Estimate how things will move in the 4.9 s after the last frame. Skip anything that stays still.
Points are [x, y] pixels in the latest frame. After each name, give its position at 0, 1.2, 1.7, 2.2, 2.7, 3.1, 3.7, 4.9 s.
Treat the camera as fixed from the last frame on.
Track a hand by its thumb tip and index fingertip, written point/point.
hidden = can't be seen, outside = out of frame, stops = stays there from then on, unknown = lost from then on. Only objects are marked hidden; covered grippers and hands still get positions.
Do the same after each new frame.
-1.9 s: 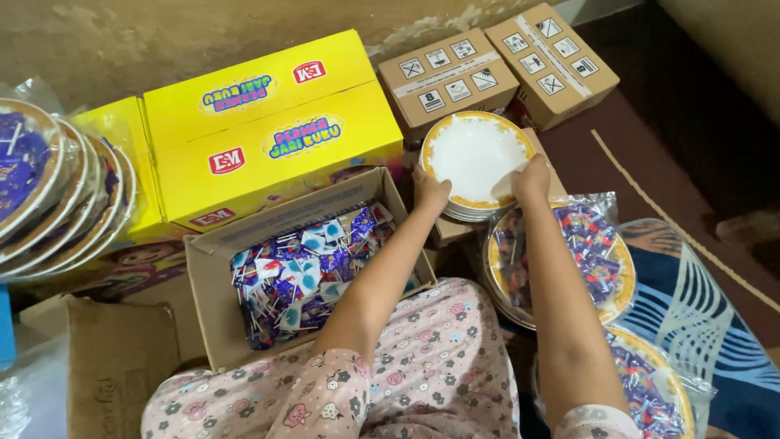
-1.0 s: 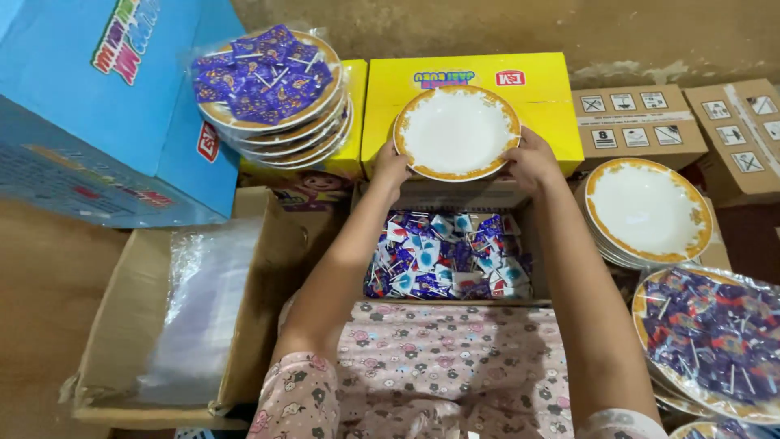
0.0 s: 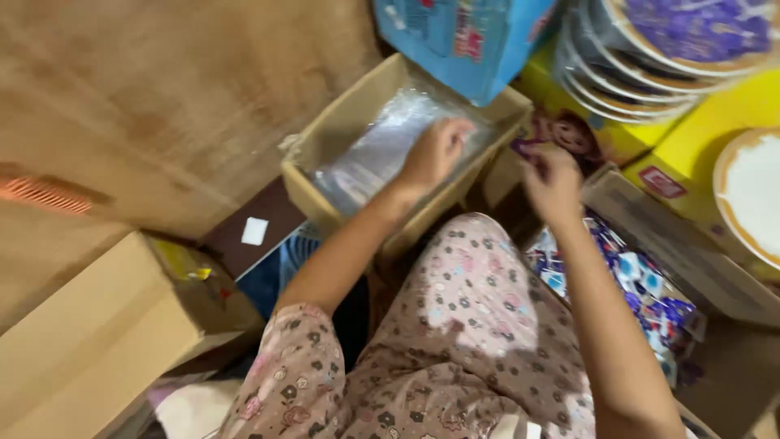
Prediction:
white plate with gold rim: [756, 195] [756, 195] [756, 195] [756, 195] [756, 195] [756, 195] [737, 276] [727, 269]
clear plastic bag: hidden [544, 129] [625, 154] [733, 123] [736, 171] [730, 171] [757, 211] [741, 203]
left hand: [462, 138]/[475, 127] [415, 97]/[398, 67] [485, 116]/[485, 112] [647, 155]/[618, 142] [655, 161]/[586, 134] [622, 163]/[635, 162] [657, 196]/[654, 194] [646, 211]/[661, 191]
right hand: [517, 161]/[521, 148] [558, 113]/[550, 98] [686, 156]/[680, 139] [704, 218]/[735, 221] [725, 243]/[769, 244] [765, 249]/outside [757, 321]/[774, 311] [755, 305]/[776, 286]

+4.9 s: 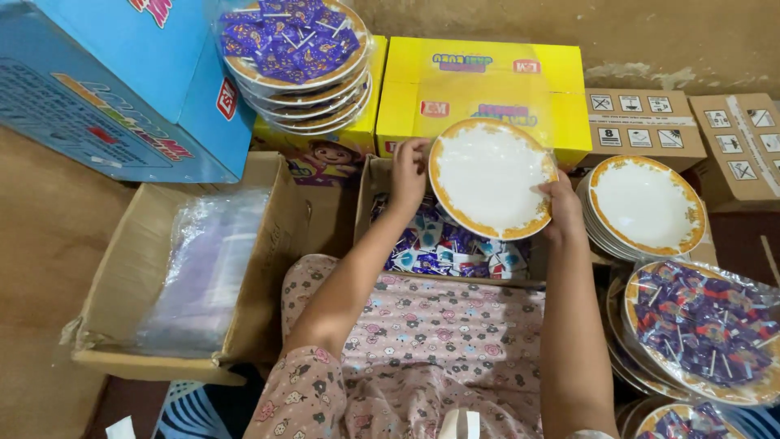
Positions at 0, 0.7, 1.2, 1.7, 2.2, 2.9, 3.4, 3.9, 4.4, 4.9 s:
white plate with gold rim: [492, 178] [477, 113] [477, 113] [477, 113] [477, 113] [477, 113] [473, 121] [470, 129] [470, 124] [469, 141]
clear plastic bag: [485, 122] [473, 125] [478, 123] [478, 117] [476, 124] [474, 123] [474, 127] [470, 131] [469, 129] [468, 137]
left hand: [432, 163]/[428, 143] [438, 156]/[448, 151] [423, 137]/[420, 131] [452, 168]/[427, 146] [433, 158]/[436, 160] [438, 167]/[412, 143] [427, 158]/[430, 155] [402, 151]/[405, 147] [426, 177]/[422, 161] [411, 164]/[407, 149]
right hand: [540, 186]/[548, 164] [496, 162]/[496, 164] [533, 154]/[534, 154] [528, 179]/[547, 154] [524, 176]/[523, 166] [520, 176]/[546, 154] [526, 163]/[529, 155] [532, 165]/[536, 160] [524, 177]/[530, 159] [532, 167]/[543, 170]

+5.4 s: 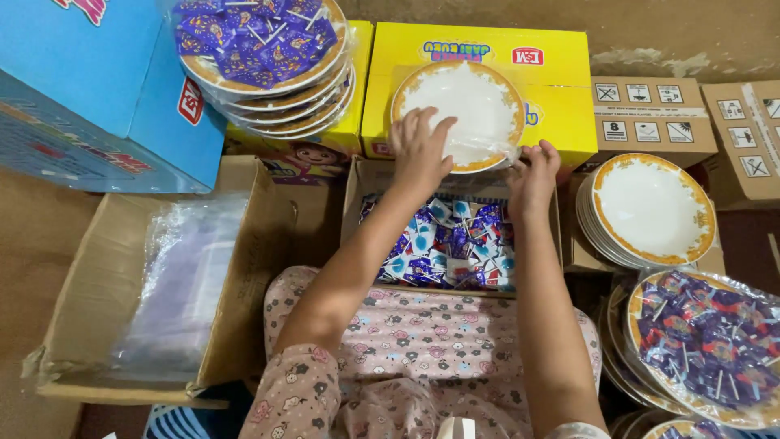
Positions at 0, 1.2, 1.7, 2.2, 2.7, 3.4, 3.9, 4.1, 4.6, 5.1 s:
purple wrapped lollipop: hidden hidden hidden [444, 182] [442, 148] [430, 142] [417, 99] stops
purple wrapped lollipop: hidden hidden hidden [483, 179] [468, 143] [460, 137] [450, 95] stops
left hand: [448, 158]/[452, 121] [420, 227]/[423, 229] [409, 224]/[410, 225] [435, 196]/[436, 193] [440, 150]/[442, 144] [425, 160]/[422, 146] [413, 215]/[410, 209] [420, 220]/[419, 218] [412, 230]/[415, 235] [409, 225]/[408, 227]
right hand: [537, 146]/[543, 142] [475, 226]/[474, 225] [486, 231]/[497, 220] [501, 205]/[502, 204] [478, 153]/[480, 150] [451, 170]/[443, 147] [444, 152]/[440, 136] [471, 187]/[467, 178] [448, 219]/[451, 223] [467, 224]/[466, 224]

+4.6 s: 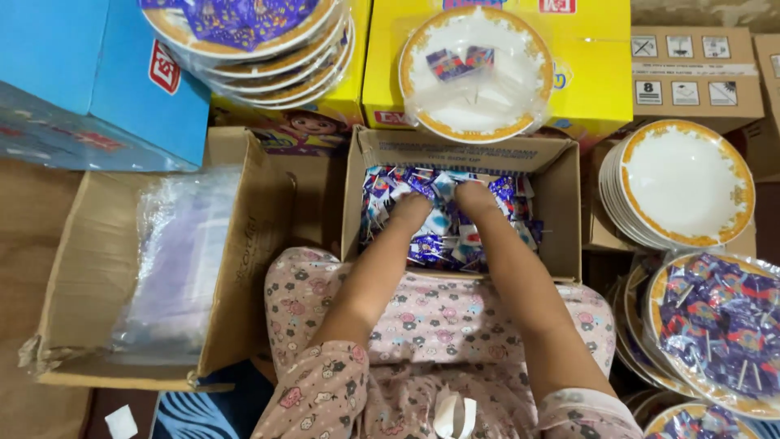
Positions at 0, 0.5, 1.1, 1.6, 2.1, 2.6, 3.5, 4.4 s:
purple wrapped lollipop: hidden hidden [491, 117] [463, 109] [480, 42] stops
left hand: [422, 207]/[426, 211] [421, 205]/[420, 207] [455, 132]/[452, 131] [425, 168]/[432, 158] [429, 197]/[433, 191] [423, 207]/[419, 204] [418, 210]/[422, 215] [406, 259]/[404, 242]
right hand: [462, 194]/[464, 199] [483, 202]/[482, 202] [504, 134]/[510, 157] [454, 138]/[460, 123] [441, 109]/[452, 110] [467, 159]/[467, 152] [435, 240]/[441, 234] [447, 230]/[455, 225]

